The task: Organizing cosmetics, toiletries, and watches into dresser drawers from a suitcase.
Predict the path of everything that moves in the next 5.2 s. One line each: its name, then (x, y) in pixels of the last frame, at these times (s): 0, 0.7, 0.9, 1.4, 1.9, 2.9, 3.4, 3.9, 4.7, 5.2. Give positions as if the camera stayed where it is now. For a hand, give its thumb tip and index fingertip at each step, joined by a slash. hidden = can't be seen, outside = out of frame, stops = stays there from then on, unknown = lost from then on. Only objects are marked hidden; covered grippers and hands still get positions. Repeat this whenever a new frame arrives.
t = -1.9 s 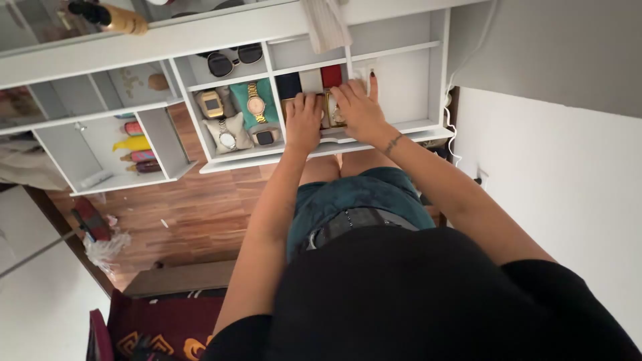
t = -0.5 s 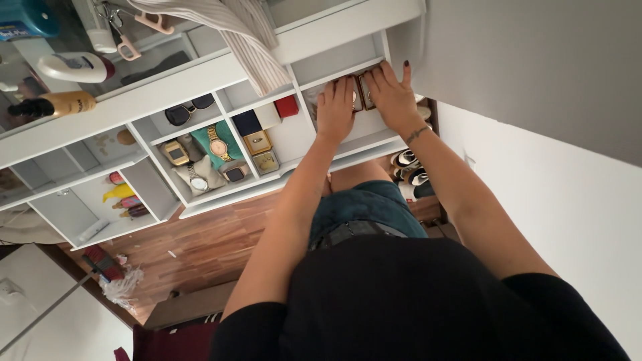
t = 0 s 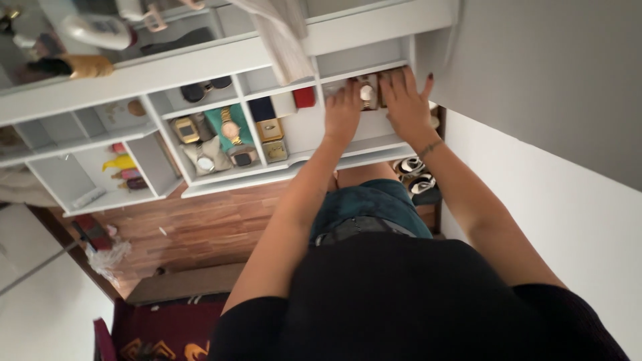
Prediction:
small navy jewelry box: (262, 108) (262, 108) (262, 108) (262, 108) (262, 108) (262, 108) (260, 112) (264, 121) (265, 128) (265, 130)
small off-white jewelry box: (284, 103) (284, 103) (284, 103) (284, 103) (284, 103) (284, 103) (284, 103) (284, 103) (296, 118) (287, 126)
small red jewelry box: (304, 97) (304, 97) (304, 97) (304, 97) (304, 97) (304, 97) (300, 100) (309, 127) (311, 148) (311, 148)
small tan jewelry box: (269, 129) (269, 129) (269, 129) (269, 129) (266, 132) (272, 130) (271, 151) (271, 156) stops
small olive-gold jewelry box: (275, 151) hidden hidden hidden (279, 148) (294, 140) (294, 149) stops
left hand: (355, 100)/(353, 81) (274, 146)/(276, 142) (276, 146)/(279, 143) (272, 149)/(274, 148) (267, 147)/(270, 143) (273, 146)/(267, 115) (277, 149)/(265, 120) (278, 139)/(273, 115) (289, 125)/(288, 110) (266, 126)/(271, 117)
right hand: (391, 111)/(385, 78) (291, 137)/(289, 136) (279, 120)/(272, 114) (290, 142)/(277, 130) (283, 152)/(290, 139) (305, 143)/(299, 129) (305, 115)/(296, 101) (317, 128)/(313, 127) (316, 129)/(304, 113) (304, 130)/(289, 116)

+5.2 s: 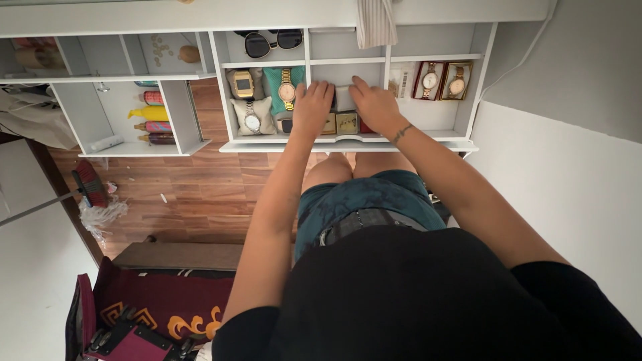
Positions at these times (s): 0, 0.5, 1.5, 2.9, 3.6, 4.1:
small navy jewelry box: (323, 98) (325, 84) (323, 85) (323, 85) hidden hidden
small off-white jewelry box: (345, 98) (347, 84) (345, 86) hidden hidden hidden
white divided watch drawer: (346, 89) (346, 89) (346, 89) (343, 46) (331, 55) (302, 75)
left hand: (327, 93)/(334, 85) (326, 80)/(332, 75) (324, 118)/(328, 110) (336, 74)/(326, 32) (317, 66)/(293, 39) (208, 289)/(185, 299)
right hand: (361, 106)/(351, 87) (362, 97)/(356, 74) (371, 131)/(365, 113) (382, 73)/(404, 19) (346, 90)/(326, 58) (221, 279)/(191, 298)

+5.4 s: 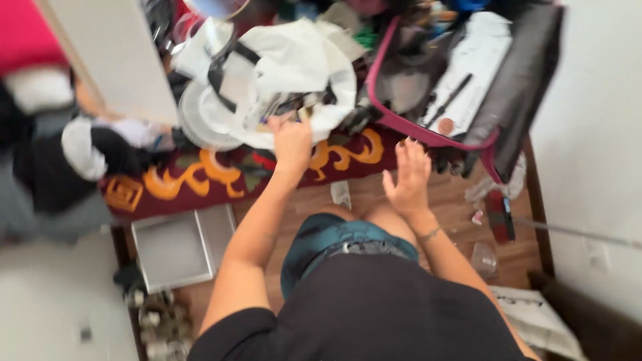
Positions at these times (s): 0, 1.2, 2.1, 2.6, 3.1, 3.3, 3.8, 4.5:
white shopping bag with black handles: (291, 80) (282, 62) (253, 50) (343, 51) (447, 56) (498, 37) (532, 29) outside
left hand: (301, 125)/(304, 119) (270, 131)/(273, 105) (284, 164)/(244, 142) (288, 129)/(296, 105) (345, 60)/(352, 62) (365, 57)/(371, 62) (414, 39)/(407, 53) (483, 22)/(477, 18)
right hand: (384, 171)/(397, 146) (349, 107)/(326, 104) (262, 32)/(269, 26) unknown

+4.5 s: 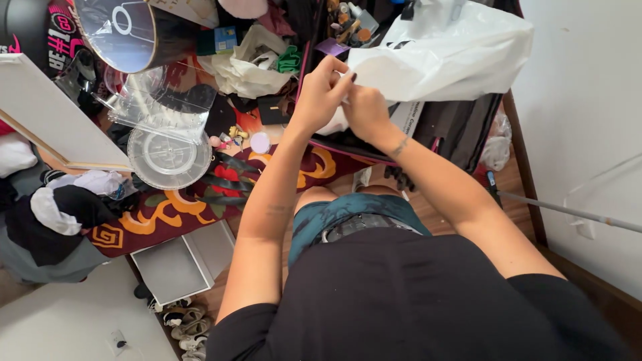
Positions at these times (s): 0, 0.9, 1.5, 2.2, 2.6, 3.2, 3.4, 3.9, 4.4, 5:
white shopping bag with black handles: (431, 60) (394, 56) (363, 75) (361, 80) (354, 74) (380, 64) (399, 65) (448, 54) (476, 147) (487, 341)
left hand: (349, 79)/(344, 74) (291, 125)/(293, 122) (288, 120)/(291, 119) (320, 104)/(324, 107) (343, 125)/(315, 74) (377, 37)/(374, 17) (414, 45)/(402, 19) (382, 65)/(383, 35) (458, 146)/(478, 120) (451, 314)/(470, 298)
right hand: (342, 101)/(344, 95) (337, 70)/(349, 100) (345, 74)/(353, 101) (331, 116)/(332, 96) (343, 91)/(347, 84) (348, 102)/(380, 44) (396, 59)/(420, 33) (518, 27)/(533, 7) (490, 151)/(486, 139) (441, 309)/(455, 316)

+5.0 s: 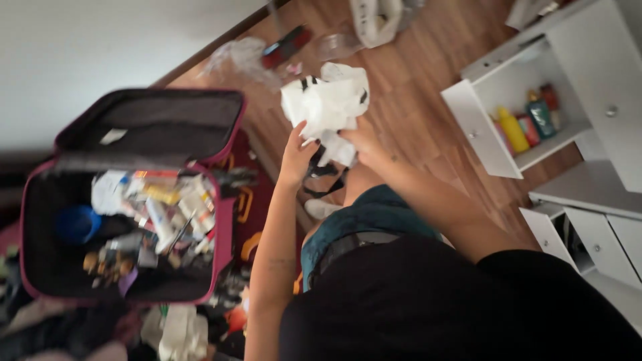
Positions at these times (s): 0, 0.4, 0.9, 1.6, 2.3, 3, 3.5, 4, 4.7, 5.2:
white shopping bag with black handles: (326, 105) (416, 58) outside stops
white bottle with blue label: (160, 223) (160, 223) (160, 223) (160, 223) (161, 228) (162, 256) (176, 253) (198, 251) (201, 257) (201, 257)
gold spray bottle: (160, 194) (160, 194) (160, 194) (160, 194) (173, 195) (195, 199) stops
pale pink mascara tube: hidden hidden hidden hidden hidden (165, 186) (165, 186) (165, 186) (165, 186) (181, 193)
left hand: (317, 142)/(302, 120) (370, 75)/(364, 65) (346, 61)/(338, 52) (232, 246)/(218, 244) (169, 239)/(148, 253) (128, 298)/(126, 284) (133, 265)/(135, 275) (175, 243)/(158, 256) (170, 231)/(159, 234) (183, 245)/(174, 250)
right hand: (335, 135)/(345, 112) (443, 34)/(460, 21) (386, 24)/(379, 18) (229, 208)/(209, 209) (174, 204)/(160, 191) (137, 194)/(135, 196) (144, 184)/(144, 186) (142, 190)/(148, 192) (143, 178)/(150, 183) (171, 181)/(176, 185)

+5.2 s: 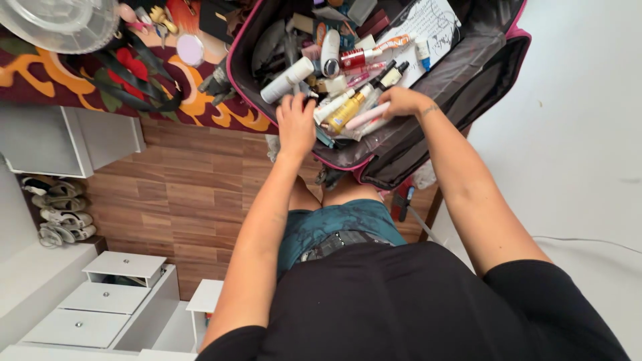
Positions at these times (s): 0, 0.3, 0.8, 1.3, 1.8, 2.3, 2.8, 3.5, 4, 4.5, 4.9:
orange mascara tube: hidden (368, 126) (333, 92) (331, 154) (294, 342) outside outside outside outside outside outside
pale pink mascara tube: (367, 115) (357, 123) (391, 105) (340, 193) outside outside outside outside outside outside outside
left hand: (312, 112)/(314, 100) (325, 131)/(325, 114) (347, 89)/(353, 91) (341, 191)/(355, 167) outside outside outside outside outside outside outside
right hand: (385, 118)/(379, 111) (386, 119)/(373, 115) (352, 130)/(370, 138) (299, 214)/(327, 191) (262, 331)/(268, 330) outside outside outside outside outside outside

